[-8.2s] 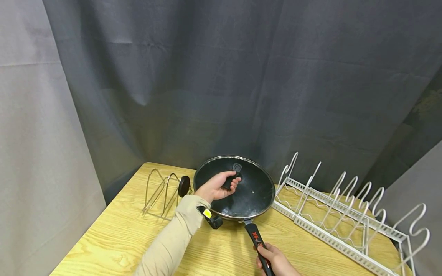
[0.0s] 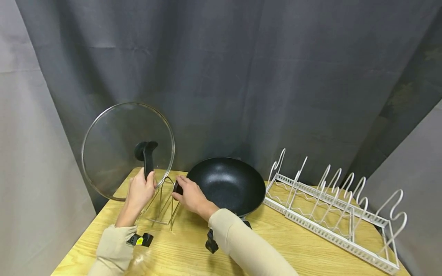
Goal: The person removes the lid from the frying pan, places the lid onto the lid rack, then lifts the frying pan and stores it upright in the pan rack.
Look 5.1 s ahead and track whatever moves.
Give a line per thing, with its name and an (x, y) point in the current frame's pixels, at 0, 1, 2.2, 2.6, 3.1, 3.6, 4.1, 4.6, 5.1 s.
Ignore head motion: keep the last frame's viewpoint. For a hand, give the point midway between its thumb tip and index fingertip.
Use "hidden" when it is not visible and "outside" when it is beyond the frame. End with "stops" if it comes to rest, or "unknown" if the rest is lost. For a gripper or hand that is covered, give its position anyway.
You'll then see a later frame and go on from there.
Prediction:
glass lid with black handle: (128, 151) (136, 162) (140, 171) (139, 172) (136, 174) stops
left hand: (162, 173) (166, 183) (167, 189) (167, 190) (166, 187) stops

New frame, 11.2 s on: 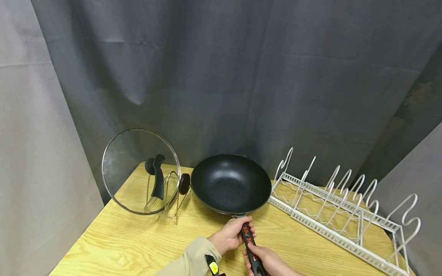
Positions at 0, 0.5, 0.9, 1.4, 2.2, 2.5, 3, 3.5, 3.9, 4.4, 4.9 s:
black frying pan: (231, 186) (231, 185) (231, 185) (231, 185) (231, 185) (232, 180) (232, 176) (232, 167) (229, 161) (232, 154) (234, 147)
left hand: (257, 217) (254, 218) (254, 216) (252, 216) (251, 215) (251, 213) (252, 210) (252, 202) (251, 198) (254, 198) (259, 197)
right hand: (251, 245) (245, 245) (243, 246) (242, 249) (242, 248) (241, 248) (241, 245) (245, 243) stops

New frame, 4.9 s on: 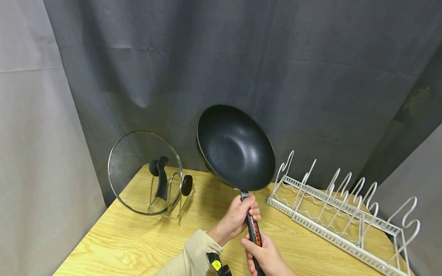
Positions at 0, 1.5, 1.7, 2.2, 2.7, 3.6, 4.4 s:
black frying pan: (235, 149) (276, 139) (283, 140) (292, 145) (296, 149) (307, 155) (304, 163)
left hand: (261, 198) (287, 200) (290, 201) (296, 207) (300, 210) (307, 215) (303, 219)
right hand: (249, 240) (263, 237) (265, 237) (271, 239) (273, 240) (280, 243) (277, 241)

